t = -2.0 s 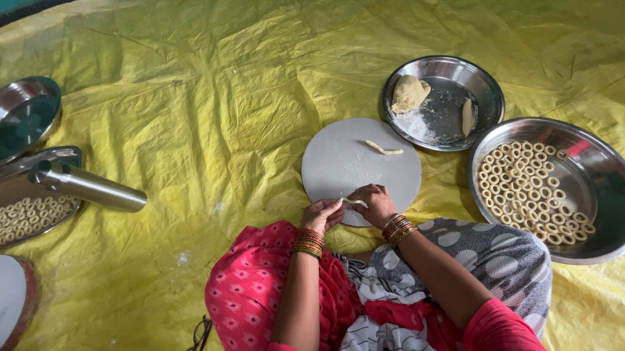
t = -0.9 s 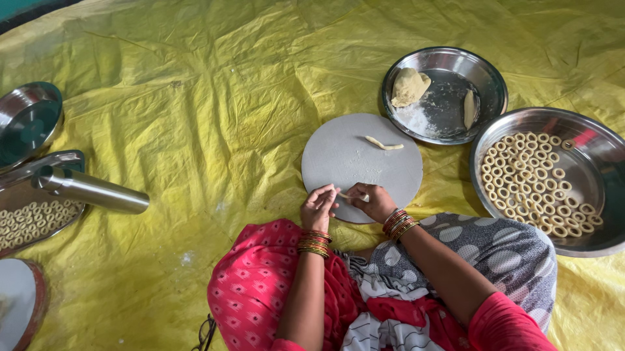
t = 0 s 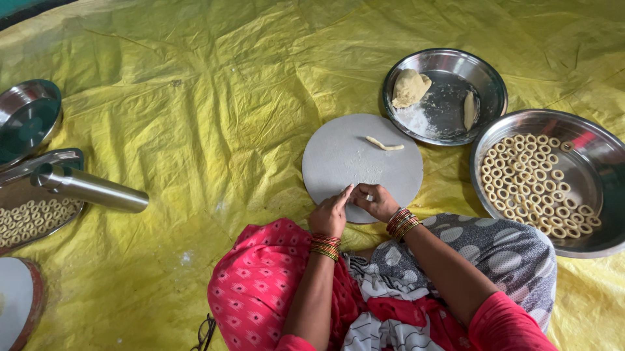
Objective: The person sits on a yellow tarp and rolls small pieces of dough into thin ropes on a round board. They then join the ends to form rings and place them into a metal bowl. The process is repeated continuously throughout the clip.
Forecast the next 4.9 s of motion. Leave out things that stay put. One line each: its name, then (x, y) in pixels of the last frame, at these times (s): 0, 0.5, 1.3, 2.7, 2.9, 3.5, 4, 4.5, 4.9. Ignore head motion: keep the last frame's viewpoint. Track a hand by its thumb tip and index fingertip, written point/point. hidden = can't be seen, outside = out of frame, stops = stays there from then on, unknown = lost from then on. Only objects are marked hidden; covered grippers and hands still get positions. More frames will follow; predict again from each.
small dough ring: (344, 194) (342, 197) (344, 197) (348, 200) (351, 196) (452, 125) (583, 139) (591, 183) (589, 188)
left hand: (343, 199)/(350, 182) (339, 199)/(332, 179) (342, 198)/(331, 182) (338, 195)/(336, 187) (338, 199)/(333, 190) (336, 203)/(339, 194) (353, 208)/(332, 184) stops
right hand: (354, 200)/(354, 198) (357, 198)/(351, 194) (358, 189)/(361, 181) (356, 197)/(349, 194) (360, 193)/(354, 191) (462, 127)/(457, 130) (592, 140)/(601, 141) (591, 181)/(606, 184) (603, 185)/(608, 187)

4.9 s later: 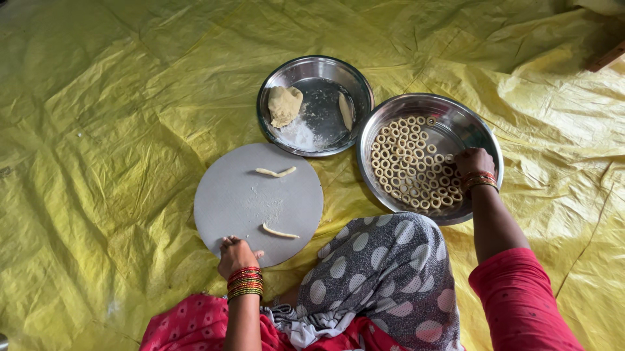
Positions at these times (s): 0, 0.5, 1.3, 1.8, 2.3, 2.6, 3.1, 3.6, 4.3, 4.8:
left hand: (261, 253)/(231, 239) (262, 252)/(231, 237) (264, 247)/(242, 235) (253, 262)/(245, 256) (249, 259)/(249, 252) (285, 269)/(280, 271) (290, 261)/(290, 260) (311, 272)/(300, 264) (336, 283)/(326, 284) (311, 289)/(304, 289)
right hand: (458, 153)/(462, 153) (459, 158)/(453, 153) (385, 141)/(377, 132) (265, 224)/(266, 218) (306, 190)/(308, 198) (317, 189)/(314, 206) (358, 171)/(355, 167) (393, 185)/(373, 200) (324, 186)/(330, 181) (313, 187)/(325, 209)

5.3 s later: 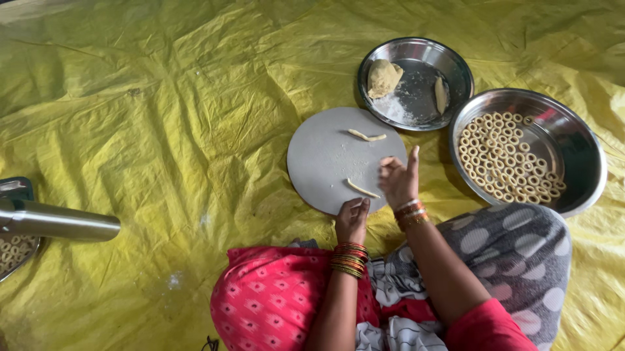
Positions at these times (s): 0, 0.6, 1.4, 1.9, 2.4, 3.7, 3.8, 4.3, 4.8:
left hand: (368, 199)/(361, 199) (358, 207)/(357, 193) (353, 213)/(352, 205) (339, 219)/(339, 214) (341, 214)/(347, 210) (328, 210)/(326, 204) (323, 213)/(324, 206) (310, 209)/(326, 194) (305, 216)/(328, 198)
right hand: (421, 146)/(386, 163) (390, 166)/(339, 161) (383, 181)/(334, 176) (364, 195)/(322, 196) (377, 189)/(330, 190) (336, 210)/(335, 187) (328, 221)/(328, 195) (306, 247)/(319, 208) (317, 221)/(325, 194)

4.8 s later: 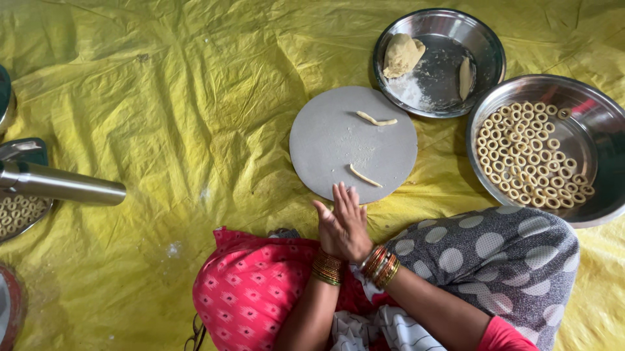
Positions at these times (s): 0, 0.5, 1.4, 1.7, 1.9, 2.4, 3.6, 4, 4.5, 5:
thin dough rope: (364, 176) (364, 176) (364, 176) (362, 177) (361, 181) (344, 187) (338, 186) (344, 185) (346, 184) (340, 188)
left hand: (313, 205)/(341, 185) (327, 201)/(369, 193) (331, 192)/(324, 199) (315, 185)/(321, 195) (312, 184)/(317, 193) (334, 194)/(337, 183) (329, 186)/(323, 177) (337, 187)/(335, 180) (336, 190)/(339, 176) (331, 192)/(325, 175)
right hand: (324, 213)/(336, 183) (360, 163)/(383, 144) (390, 158)/(394, 181) (360, 184)/(366, 171) (364, 184)/(364, 177) (355, 186)/(349, 181) (344, 192)/(342, 181) (346, 190)/(343, 179) stops

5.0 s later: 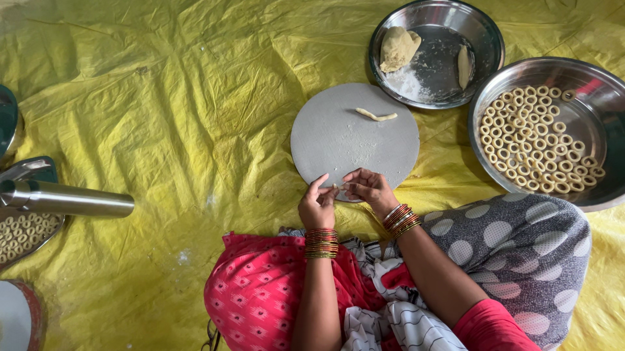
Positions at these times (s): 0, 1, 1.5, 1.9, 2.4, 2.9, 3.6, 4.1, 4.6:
thin dough rope: (339, 186) (332, 183) (336, 182) (335, 183) (336, 184) (349, 178) (340, 185) stops
right hand: (352, 185)/(347, 179) (340, 195)/(341, 181) (342, 190)/(344, 182) (342, 192)/(342, 181) (356, 177)/(352, 172) (354, 174)/(351, 174) (352, 180)/(343, 179) stops

